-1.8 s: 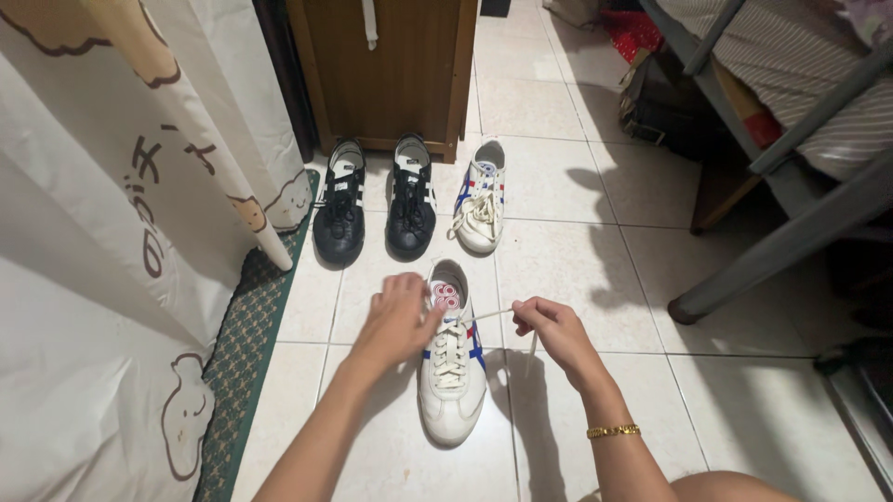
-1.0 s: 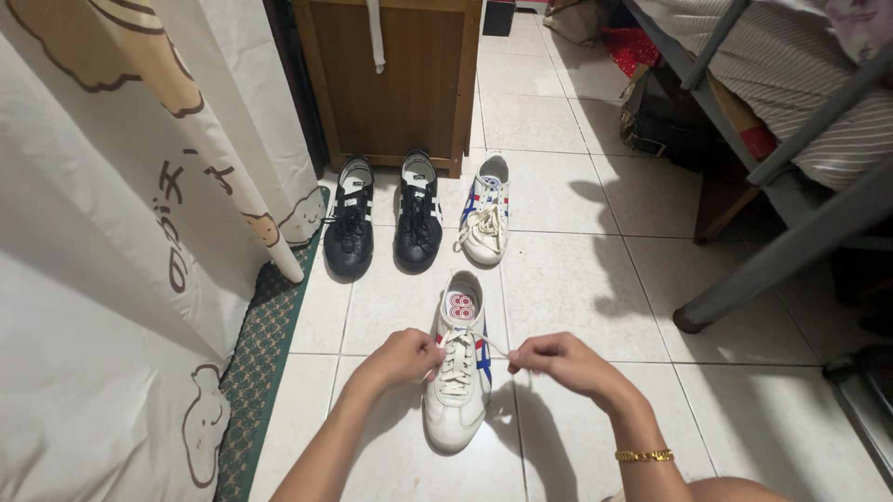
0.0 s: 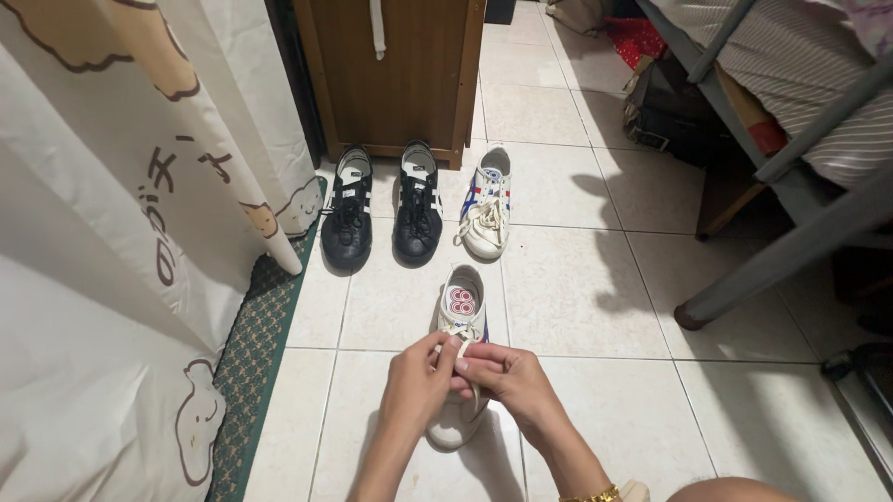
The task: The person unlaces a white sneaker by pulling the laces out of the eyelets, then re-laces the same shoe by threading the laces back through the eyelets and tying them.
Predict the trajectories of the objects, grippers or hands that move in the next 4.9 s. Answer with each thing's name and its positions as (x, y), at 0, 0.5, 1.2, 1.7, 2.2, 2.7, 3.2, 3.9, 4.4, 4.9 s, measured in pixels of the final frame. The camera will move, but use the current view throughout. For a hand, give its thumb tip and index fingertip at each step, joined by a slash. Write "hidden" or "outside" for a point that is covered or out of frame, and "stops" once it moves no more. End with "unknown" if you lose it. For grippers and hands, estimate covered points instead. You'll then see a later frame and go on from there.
white shoelace of red-logo sneaker: (459, 351) (459, 345) (461, 347) (468, 347) (471, 344) (465, 345) (464, 343) (454, 347) (457, 346) (458, 329)
left hand: (456, 339)/(457, 344) (461, 341)/(464, 352) (455, 334)/(457, 345) (463, 329)/(471, 339) (464, 334)/(466, 343) (463, 335)/(465, 343) (456, 326)/(454, 333) (414, 327)/(400, 304) (439, 336)/(436, 339) (447, 314)/(456, 316)
right hand: (466, 361)/(457, 356) (471, 349)/(460, 348) (487, 344)/(473, 347) (486, 343)/(472, 347) (486, 352)/(478, 362) (474, 331)/(458, 332) (498, 322)/(476, 338) (535, 322)/(550, 303) (490, 333)/(494, 345) (494, 316)/(480, 318)

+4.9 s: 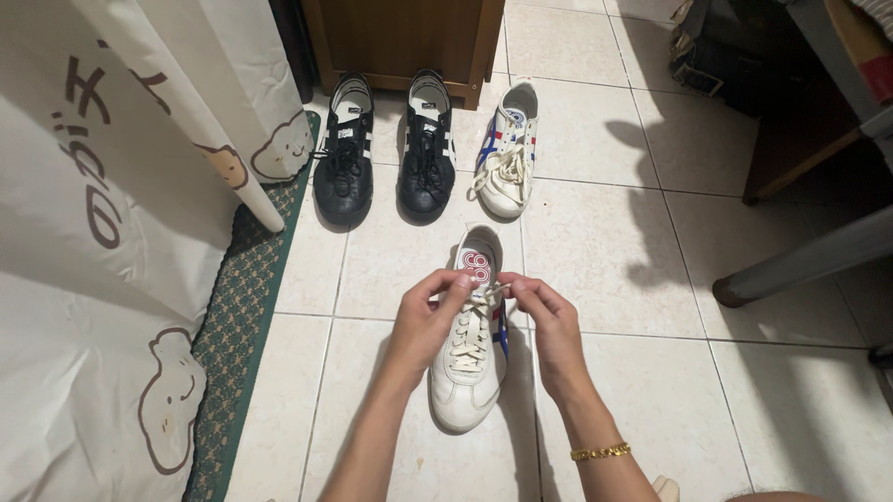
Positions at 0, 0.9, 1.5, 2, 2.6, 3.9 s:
left hand: (466, 282)/(474, 284) (477, 296)/(468, 272) (476, 293)/(476, 286) (468, 290)/(466, 281) (478, 296)/(475, 289) (458, 281)/(457, 278)
right hand: (519, 286)/(502, 287) (485, 293)/(481, 281) (485, 285)/(483, 276) (478, 304)/(473, 284) (484, 307)/(483, 308) (488, 327)/(497, 331)

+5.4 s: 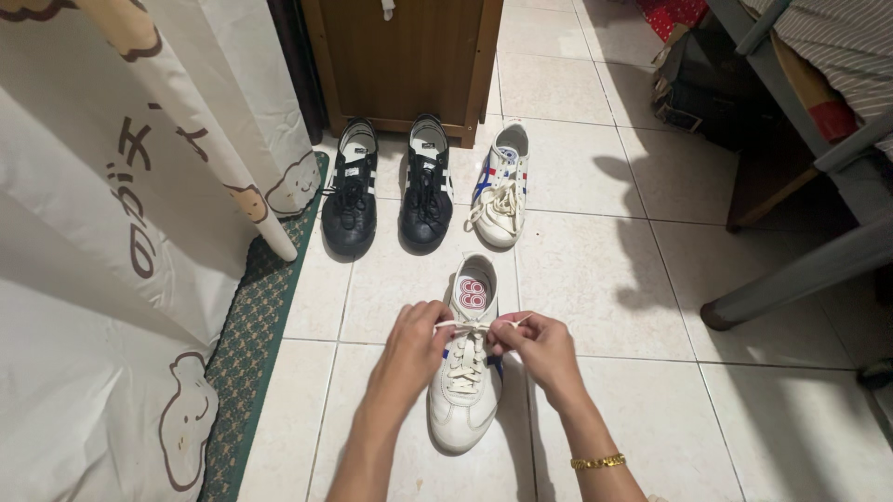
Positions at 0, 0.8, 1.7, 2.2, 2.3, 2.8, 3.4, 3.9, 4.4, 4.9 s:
white sneaker with red insole logo: (465, 357) (474, 336) (514, 263) (577, 191) (573, 185) (553, 190) (564, 202) stops
white sneaker with blue insole logo: (501, 188) (501, 188) (501, 188) (501, 188) (501, 188) (501, 188) (500, 189) (491, 217) (479, 311) (485, 319)
white shoelace of red-logo sneaker: (470, 330) (477, 310) (517, 245) (579, 171) (575, 166) (558, 179) (567, 191) stops
white shoelace of blue-logo sneaker: (498, 202) (498, 202) (498, 202) (498, 202) (498, 202) (498, 202) (496, 210) (491, 254) (484, 348) (486, 348)
left hand: (447, 329)/(446, 319) (443, 309)/(461, 315) (470, 252)/(488, 236) (462, 272)/(482, 273) (459, 270)/(480, 273) (444, 276)/(466, 281) (441, 295)/(462, 297) (439, 290)/(455, 290) (467, 353)/(460, 323) (457, 349)/(450, 326)
right hand: (498, 327)/(497, 330) (503, 324)/(494, 330) (523, 289)/(540, 250) (575, 198)/(614, 201) (569, 194)/(607, 198) (551, 189)/(583, 168) (492, 163)/(507, 159) (490, 198)/(501, 204) (467, 298)/(476, 287) (533, 352)/(550, 351)

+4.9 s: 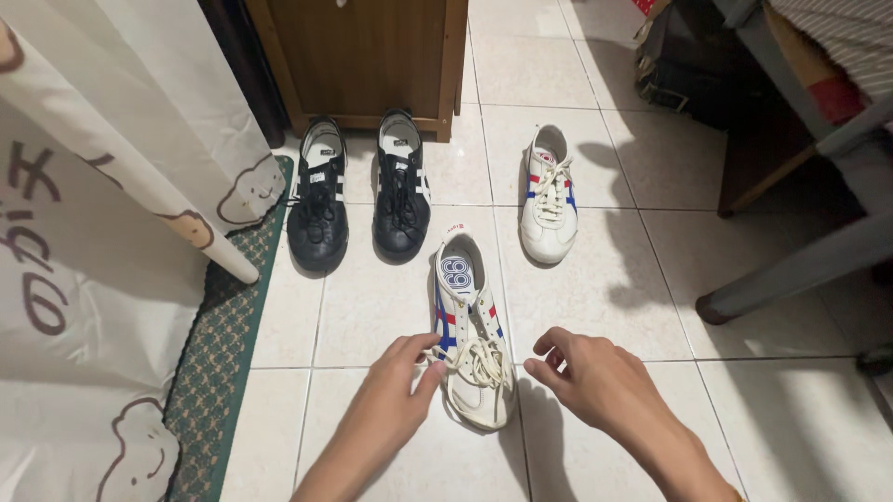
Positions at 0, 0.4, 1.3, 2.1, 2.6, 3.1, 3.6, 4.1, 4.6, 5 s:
white shoelace of blue-logo sneaker: (477, 363) (480, 361) (474, 375) (500, 368) (489, 376) (456, 252) (484, 350) (457, 219) (502, 363) (382, 247)
left hand: (444, 367)/(437, 339) (473, 393)/(459, 354) (435, 350)/(430, 370) (487, 341)/(484, 349) (489, 310)/(494, 311) (322, 231)/(330, 267) (498, 309)/(470, 342) (230, 185)/(243, 218) (476, 296)/(485, 314) (143, 228)/(152, 244)
right hand: (529, 364)/(547, 359) (495, 362)/(520, 361) (506, 366)/(512, 363) (526, 338)/(519, 344) (521, 348)/(511, 369) (585, 257)/(572, 291) (493, 330)/(479, 341) (677, 222)/(656, 256) (530, 311)/(522, 335) (638, 253)/(617, 277)

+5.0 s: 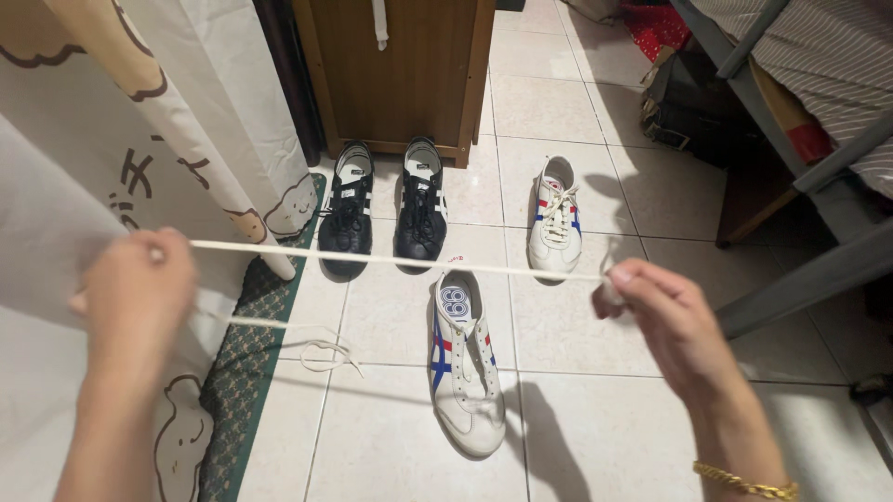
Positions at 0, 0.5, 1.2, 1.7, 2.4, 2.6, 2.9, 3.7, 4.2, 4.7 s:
white shoelace of blue-logo sneaker: (398, 261) (330, 340) (331, 347) (326, 351) (323, 348) (324, 348) (325, 348) (327, 349) (323, 351) (319, 353)
left hand: (192, 235)/(195, 250) (475, 316)/(475, 337) (449, 400)/(428, 401) (461, 381)/(464, 365) (483, 405)/(480, 385) (483, 409)/(485, 384) (489, 411)/(486, 385) (483, 415)/(483, 384) (484, 416)/(483, 398) (478, 407)/(483, 396)
right hand: (622, 277)/(604, 298) (516, 334)/(517, 346) (507, 377)/(513, 375) (500, 380)/(499, 388) (515, 401)/(529, 372) (508, 399)/(518, 407) (505, 389)/(508, 394) (511, 398)/(513, 400) (495, 409)/(508, 410) (496, 404)/(504, 407)

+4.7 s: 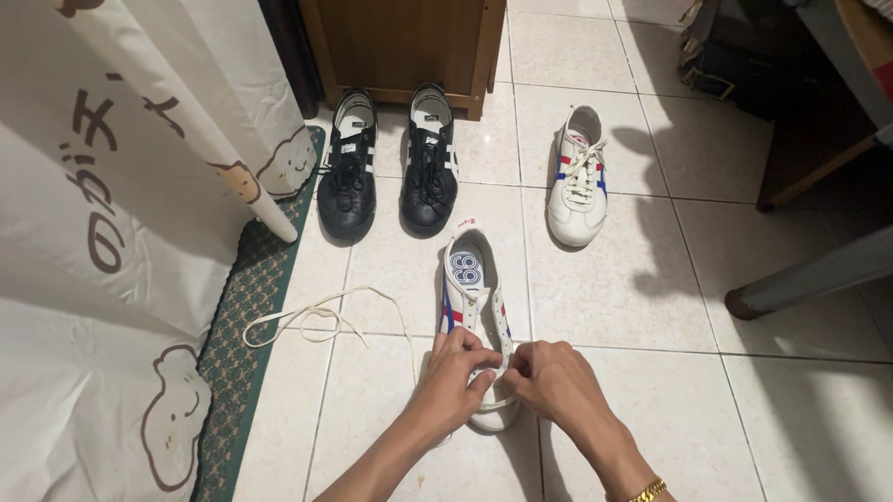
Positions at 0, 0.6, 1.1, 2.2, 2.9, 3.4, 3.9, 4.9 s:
white sneaker with blue insole logo: (477, 328) (479, 331) (477, 326) (479, 323) (482, 327) (492, 323) (494, 319) (500, 317)
white shoelace of blue-logo sneaker: (324, 317) (331, 321) (328, 314) (337, 313) (329, 317) (329, 317) (328, 315) (437, 298)
left hand: (492, 378)/(497, 366) (496, 366)/(497, 362) (480, 364)/(492, 354) (489, 361)/(492, 353) (487, 362)/(486, 358) (462, 327)/(465, 320) (473, 437)/(458, 397) (439, 300)/(428, 298)
right hand: (511, 374)/(520, 377) (511, 372)/(520, 375) (509, 369)/(520, 373) (496, 368)/(519, 382) (510, 323)/(520, 334) (520, 324)/(528, 334) (502, 357)/(506, 350) (494, 345)/(492, 347)

